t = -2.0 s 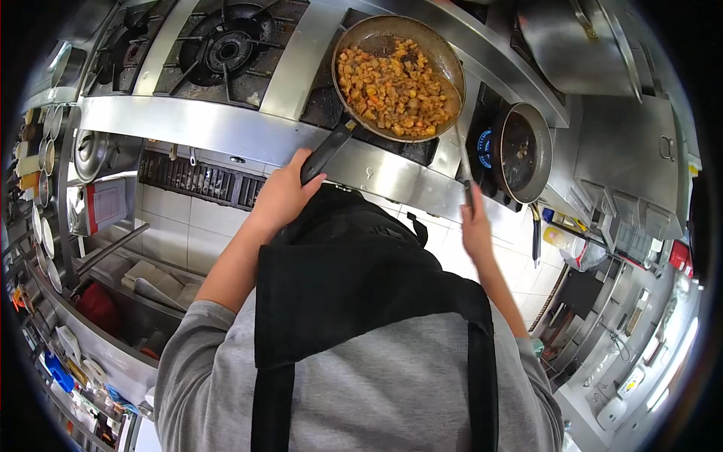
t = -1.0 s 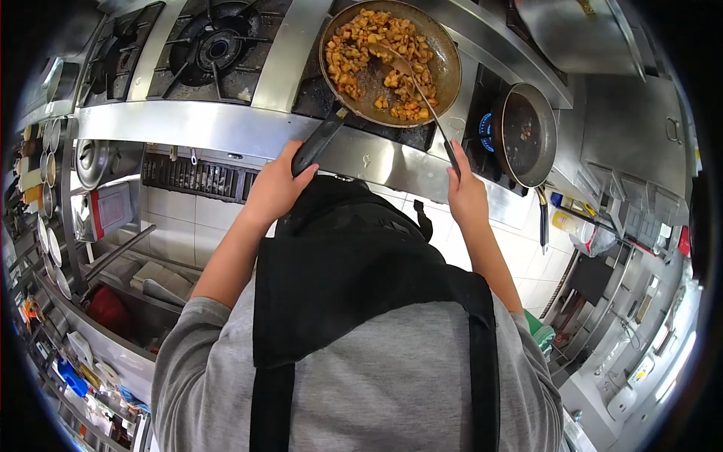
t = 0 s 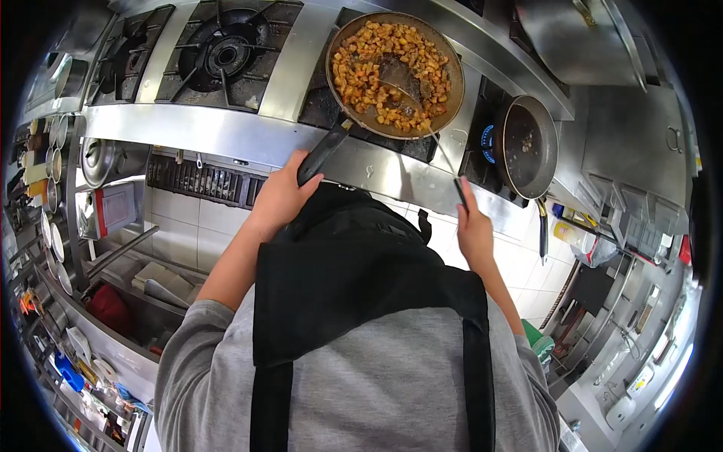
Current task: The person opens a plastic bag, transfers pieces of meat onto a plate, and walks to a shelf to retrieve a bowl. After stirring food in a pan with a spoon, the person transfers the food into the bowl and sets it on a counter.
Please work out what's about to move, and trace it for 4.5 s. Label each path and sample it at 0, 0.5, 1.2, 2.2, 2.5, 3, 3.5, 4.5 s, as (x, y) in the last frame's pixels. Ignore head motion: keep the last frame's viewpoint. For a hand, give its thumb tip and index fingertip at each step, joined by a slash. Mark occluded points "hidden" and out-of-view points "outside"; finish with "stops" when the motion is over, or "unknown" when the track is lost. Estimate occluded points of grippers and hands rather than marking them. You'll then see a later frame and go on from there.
long metal serving spoon: (434, 136) (403, 110) (433, 108) (411, 115) (401, 123) (401, 130) (410, 140) (386, 129)
right hand: (460, 201)/(465, 172) (460, 169)/(447, 143) (471, 176)/(454, 150) (464, 186)/(437, 160) (457, 191)/(430, 167) (458, 198)/(431, 173) (471, 206)/(443, 184) (448, 196)/(417, 171)

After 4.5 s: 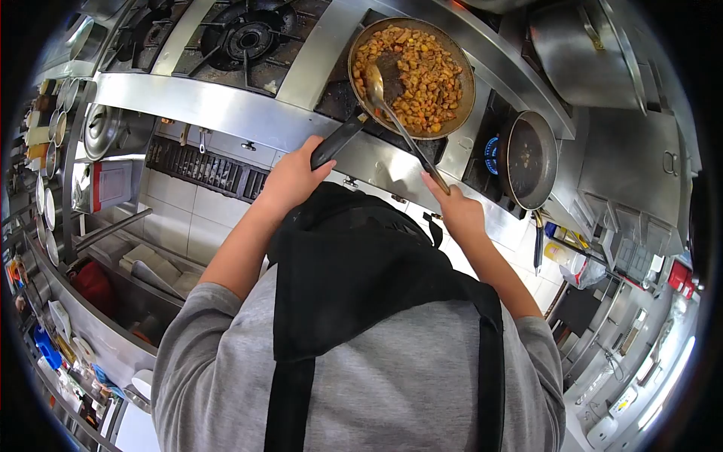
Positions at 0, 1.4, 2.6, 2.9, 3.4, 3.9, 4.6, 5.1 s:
long metal serving spoon: (400, 127) (474, 92) (467, 145) (487, 107) (440, 125) (447, 117) (459, 122) (467, 123)
stir-fried diced meat and vegetables: (413, 77) (406, 81) (405, 87) (406, 83) (396, 82) (399, 82) (402, 86) (406, 80)
left hand: (332, 160)/(321, 140) (332, 160)/(320, 142) (333, 159)/(322, 142) (334, 159)/(323, 144) (332, 159)/(322, 143) (331, 159)/(321, 143) (331, 158)/(320, 140) (294, 150)/(303, 154)
right hand: (453, 197)/(427, 169) (490, 146)/(493, 125) (496, 208)/(499, 181) (497, 162)/(506, 141) (452, 188)/(455, 168) (462, 181)/(469, 157) (501, 190)/(494, 158) (479, 188)/(485, 161)

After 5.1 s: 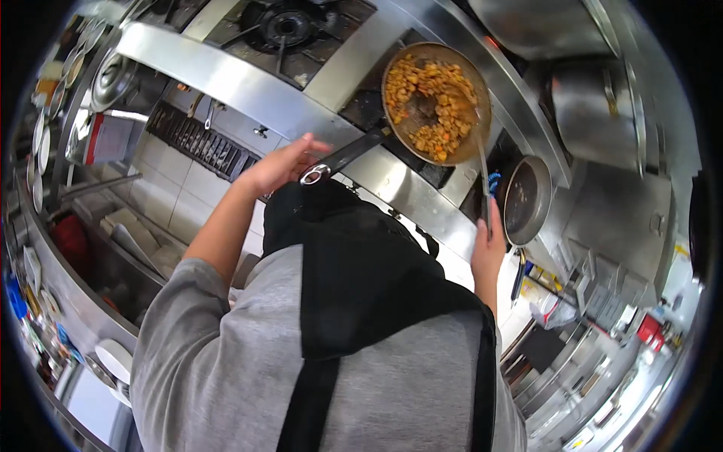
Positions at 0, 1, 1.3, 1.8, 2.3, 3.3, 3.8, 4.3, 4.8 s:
large frying pan with black handle: (435, 104) (435, 104) (435, 104) (425, 118) (141, 260) (134, 386) (113, 386) (72, 365) (69, 343)
long metal serving spoon: (482, 158) (494, 159) (491, 164) (492, 171) (205, 250) (85, 359) (69, 338) (38, 299) (29, 307)
stir-fried diced meat and vegetables: (432, 106) (432, 106) (432, 106) (422, 117) (145, 254) (136, 386) (117, 387) (76, 366) (69, 329)
left hand: (316, 148)/(321, 154) (317, 156)/(309, 158) (323, 139)/(334, 168) (385, 227)/(372, 231) (259, 360)/(253, 358) (178, 426)/(180, 425) (120, 396)/(123, 397) (84, 366)/(87, 370) (78, 351)/(81, 355)
right hand: (481, 220)/(491, 196) (490, 234)/(504, 212) (481, 228)/(492, 212) (486, 230)/(494, 211) (331, 295)/(311, 255) (72, 343)/(75, 337) (56, 321)/(55, 313) (28, 277)/(28, 271) unknown

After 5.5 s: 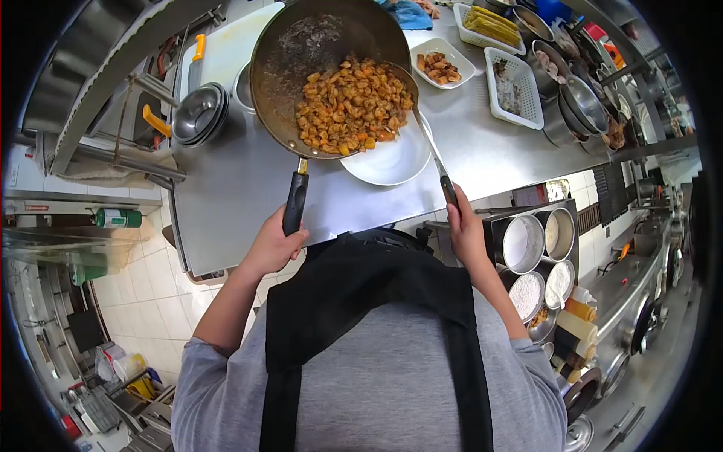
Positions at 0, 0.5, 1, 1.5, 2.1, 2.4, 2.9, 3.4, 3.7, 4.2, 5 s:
large frying pan with black handle: (331, 79) (337, 70) (344, 65) (342, 68) (356, 68) (356, 68) (356, 69) (353, 72) (350, 78) (366, 74) (374, 67)
long metal serving spoon: (427, 136) (442, 170) (420, 61) (422, 86) (391, 103) (439, 54) (441, 68) (462, 124) (428, 166) (442, 153) (419, 164)
stir-fried diced meat and vegetables: (352, 106) (356, 116) (363, 116) (366, 123) (376, 127) (374, 123) (378, 124) (376, 123) (372, 134) (382, 142) (385, 151)
left hand: (306, 230)/(300, 223) (312, 217)/(309, 201) (303, 214)/(302, 194) (305, 217)/(304, 198) (314, 215)/(310, 195) (312, 215)/(308, 195) (311, 217)/(311, 197) (309, 214)/(307, 195) (313, 210)/(309, 198) (318, 189)/(310, 179) (304, 187)/(298, 171)
right hand: (450, 203)/(454, 180) (466, 240)/(473, 214) (464, 142)/(466, 111) (496, 152)/(477, 119) (514, 154)/(477, 124) (505, 136)/(496, 104) (497, 141)/(496, 112) (493, 190)/(497, 165) (443, 230)/(451, 206) (469, 230)/(475, 203) (449, 240)/(455, 212)

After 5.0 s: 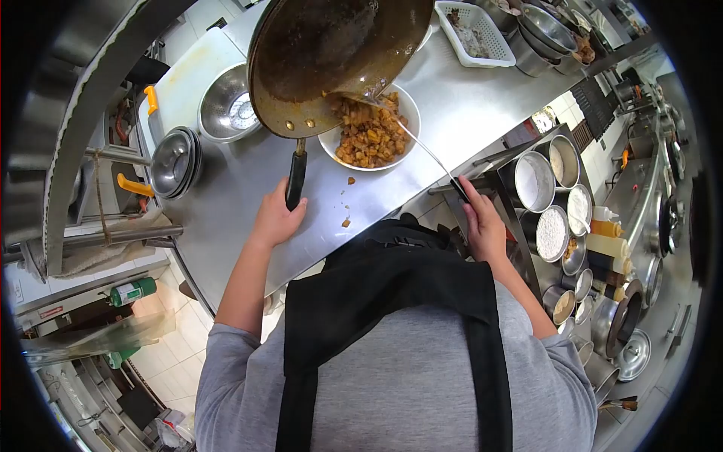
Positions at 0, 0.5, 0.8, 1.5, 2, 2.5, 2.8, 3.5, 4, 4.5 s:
large frying pan with black handle: (333, 54) (335, 55) (332, 54) (348, 50) (333, 49) (346, 49) (350, 47) (364, 49) (341, 44) (295, 91)
long metal serving spoon: (412, 136) (436, 107) (449, 86) (426, 94) (437, 98) (415, 136) (415, 131) (430, 133) (451, 145) (475, 120)
left hand: (305, 198)/(293, 184) (301, 200)/(288, 186) (299, 200)/(288, 185) (306, 203)/(294, 185) (301, 204)/(290, 187) (300, 205)/(287, 186) (295, 198)/(282, 178) (291, 197)/(280, 185) (292, 202)/(279, 189) (352, 265)/(336, 257)
right hand: (467, 201)/(465, 172) (503, 174)/(493, 149) (512, 152)/(502, 127) (506, 127)/(488, 102) (511, 143)/(497, 118) (482, 197)/(474, 169) (503, 188)/(485, 160) (498, 200)/(492, 171) (519, 204)/(508, 182) (543, 155)/(527, 147)

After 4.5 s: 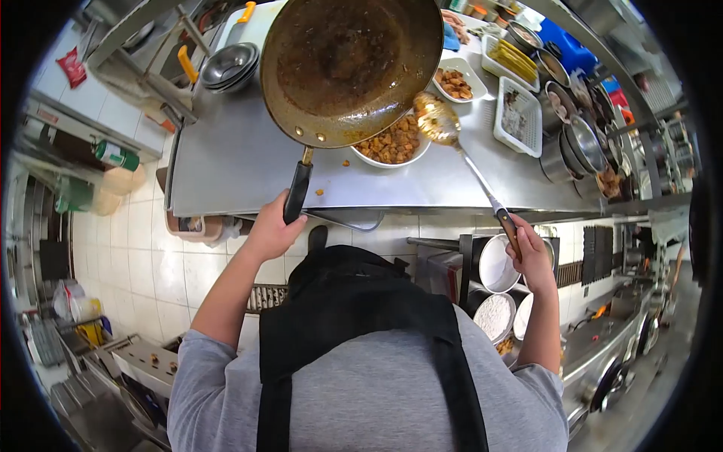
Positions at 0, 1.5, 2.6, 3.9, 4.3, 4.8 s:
large frying pan with black handle: (350, 62) (186, 182) (154, 416) hidden hidden hidden
long metal serving spoon: (472, 167) (418, 181) (452, 136) (418, 168) (435, 156) (446, 152)
small piece of cooked food: (320, 192) (320, 192) (320, 192) (320, 192) (324, 178) hidden
left hand: (303, 215)/(295, 202) (197, 272)/(200, 269) (178, 393)/(183, 394) (305, 201)/(299, 190) (327, 180)/(321, 174) (344, 162)/(336, 153)
right hand: (517, 225)/(507, 214) (417, 247)/(420, 234) (447, 186)/(453, 178) (426, 233)/(422, 228) (444, 227)/(441, 217) (457, 223)/(456, 213)

